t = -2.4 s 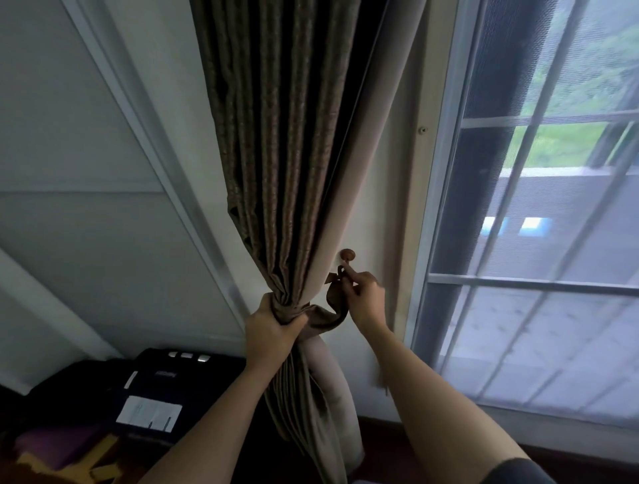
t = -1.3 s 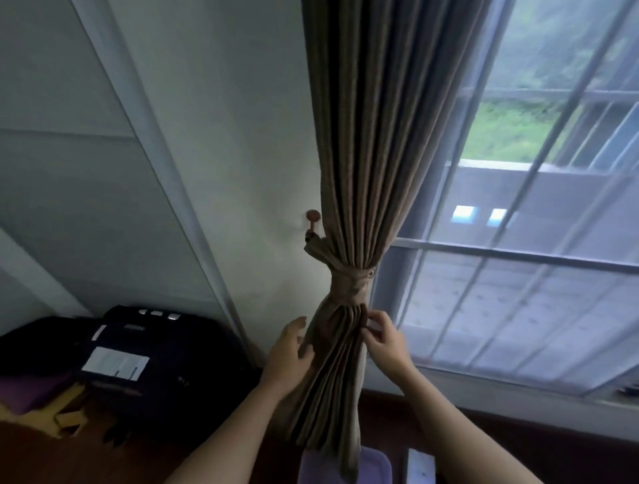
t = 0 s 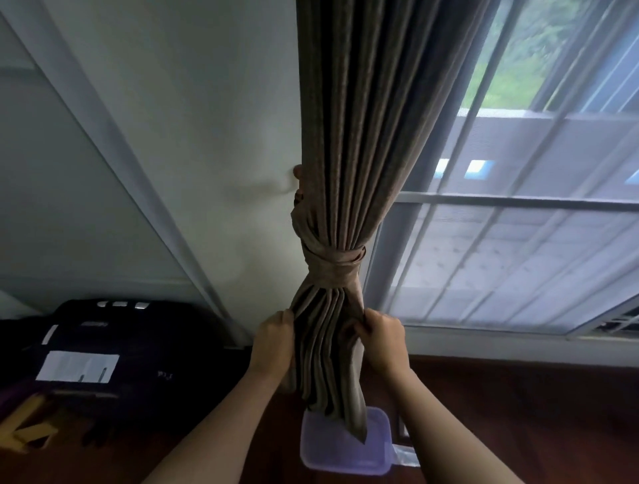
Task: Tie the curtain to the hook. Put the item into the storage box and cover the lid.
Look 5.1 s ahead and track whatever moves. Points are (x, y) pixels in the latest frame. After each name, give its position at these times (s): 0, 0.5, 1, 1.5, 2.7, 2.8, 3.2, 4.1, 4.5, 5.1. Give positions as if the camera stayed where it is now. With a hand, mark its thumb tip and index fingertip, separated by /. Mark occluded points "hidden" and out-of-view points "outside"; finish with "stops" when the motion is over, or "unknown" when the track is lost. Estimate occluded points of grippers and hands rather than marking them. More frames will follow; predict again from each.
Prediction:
brown pleated curtain: (337, 225) (343, 221) (345, 217) (294, 311) stops
purple plastic storage box: (345, 445) (345, 445) (345, 445) (345, 445) (344, 451) (336, 468) outside outside stops
translucent purple lid: (345, 440) (345, 440) (345, 440) (345, 440) (344, 448) (337, 465) outside outside outside outside
left hand: (292, 350)/(291, 338) (293, 336)/(291, 332) (300, 343)/(295, 339) (301, 415)/(297, 410) (304, 457)/(298, 456) (296, 473)/(294, 472) outside outside outside outside
right hand: (358, 321)/(364, 329) (350, 349)/(357, 345) (357, 342)/(362, 337) (420, 417)/(428, 417) (380, 461)/(390, 452) (376, 476)/(385, 465) outside outside outside outside

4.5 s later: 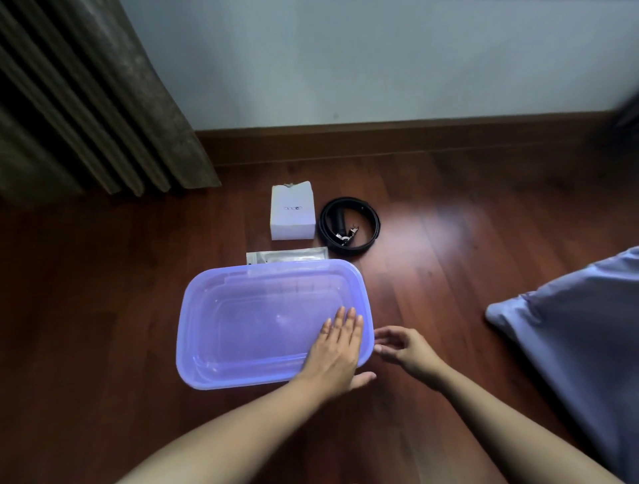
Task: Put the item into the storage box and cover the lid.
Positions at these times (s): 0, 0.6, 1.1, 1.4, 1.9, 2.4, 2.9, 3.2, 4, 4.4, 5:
translucent purple lid: (275, 323) (274, 323) (277, 312) (232, 287) (80, 322) (97, 347) (91, 346) stops
small white carton: (293, 211) (293, 211) (293, 211) (293, 211) (293, 211) (293, 211) (293, 211) (293, 211) (280, 193) (270, 311) (241, 309)
left hand: (374, 393)/(356, 328) (364, 359)/(357, 322) (369, 339)/(353, 297) (275, 306)/(246, 263) (143, 341)/(134, 296) (173, 383)/(170, 337) (211, 265)/(210, 240) (284, 230)/(268, 208) (273, 220)/(266, 202) (242, 338)/(245, 321) (240, 336)/(230, 304)
right hand: (373, 350)/(371, 340) (371, 347)/(374, 343) (372, 349)/(372, 341) (351, 304)/(361, 279) (340, 298)/(356, 268) (342, 303)/(359, 271) (340, 300)/(360, 269) stops

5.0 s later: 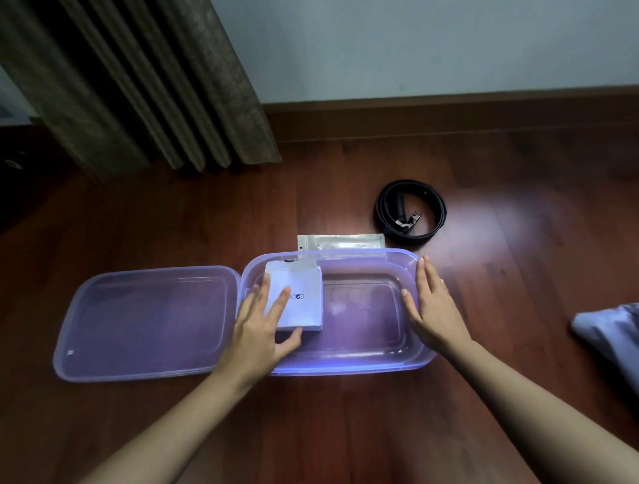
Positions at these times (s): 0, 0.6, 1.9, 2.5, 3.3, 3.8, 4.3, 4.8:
small white carton: (294, 294) (311, 297) stops
coiled black belt: (410, 212) (410, 212) (406, 211) (417, 189) (370, 303) (370, 308) stops
left hand: (293, 324)/(283, 288) (381, 199)/(361, 202) (401, 222)/(382, 208) (396, 204)/(390, 182) (343, 292)/(352, 276) (380, 244)/(366, 242) (410, 212)/(416, 196) (390, 213)/(389, 200)
right hand: (404, 290)/(421, 260) (408, 289)/(420, 258) (403, 289)/(421, 256) (414, 281)/(420, 258) (423, 278)/(421, 258) (410, 288)/(421, 257) stops

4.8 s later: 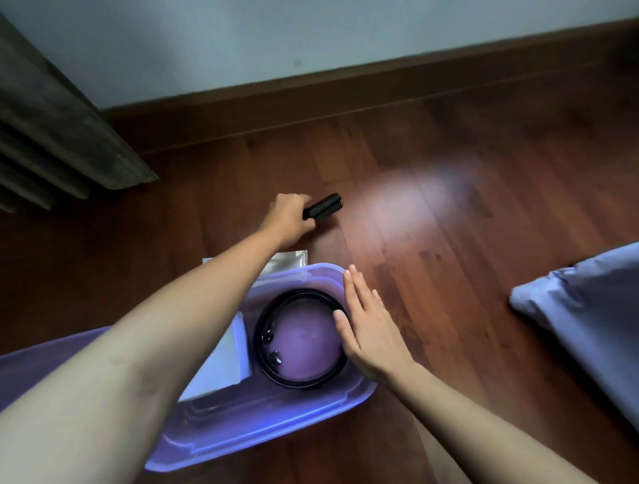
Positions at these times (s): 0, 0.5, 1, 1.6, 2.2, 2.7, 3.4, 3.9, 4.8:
translucent purple lid: (35, 377) (35, 377) (35, 377) (35, 377) (35, 377) (35, 377) (35, 377) (44, 413) (50, 269)
small black cylinder: (321, 208) (293, 307) (303, 344) stops
flat white plastic packet: (275, 262) (275, 262) (275, 262) (258, 267) (264, 382) (252, 419) stops
left hand: (308, 218)/(307, 203) (268, 317)/(281, 300) (296, 291)/(288, 292) (251, 264)/(251, 251) (217, 381)/(246, 365) (205, 402)/(234, 378) outside outside outside
right hand: (337, 314)/(345, 269) (341, 312)/(346, 270) (339, 312)/(347, 269) (339, 312)/(347, 268) (338, 311)/(347, 271) (314, 309)/(336, 255) outside/(43, 349) (57, 451)/(88, 367) (88, 245)/(141, 156)

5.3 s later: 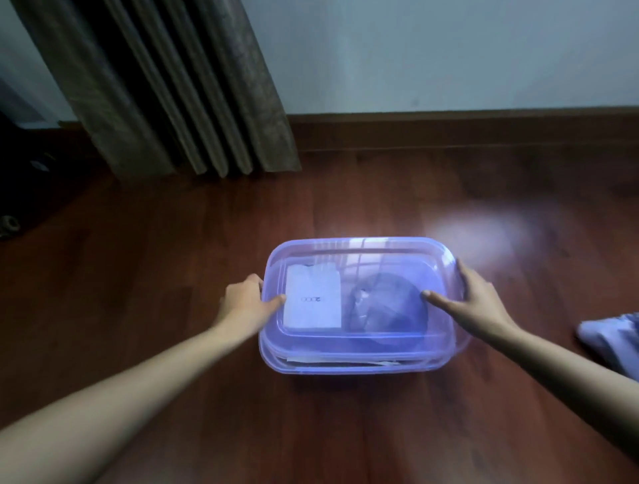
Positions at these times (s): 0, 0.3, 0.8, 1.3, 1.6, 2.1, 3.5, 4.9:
purple plastic storage box: (364, 317) (364, 317) (358, 317) (359, 316) (358, 317) (336, 282) (80, 249) (71, 162)
translucent purple lid: (359, 300) (358, 311) (358, 311) (359, 311) (358, 312) (335, 276) (80, 245) (68, 152)
left hand: (284, 294)/(264, 293) (277, 308)/(259, 306) (281, 291)/(267, 284) (271, 262)/(271, 284) (266, 264)/(263, 278) (259, 260)/(255, 276) outside (2, 180)/(25, 200)
right hand: (420, 296)/(445, 269) (415, 314)/(441, 279) (425, 296)/(449, 270) (435, 261)/(449, 252) (448, 264)/(460, 265) (415, 264)/(416, 275) (134, 225)/(175, 228) (88, 183)/(84, 155)

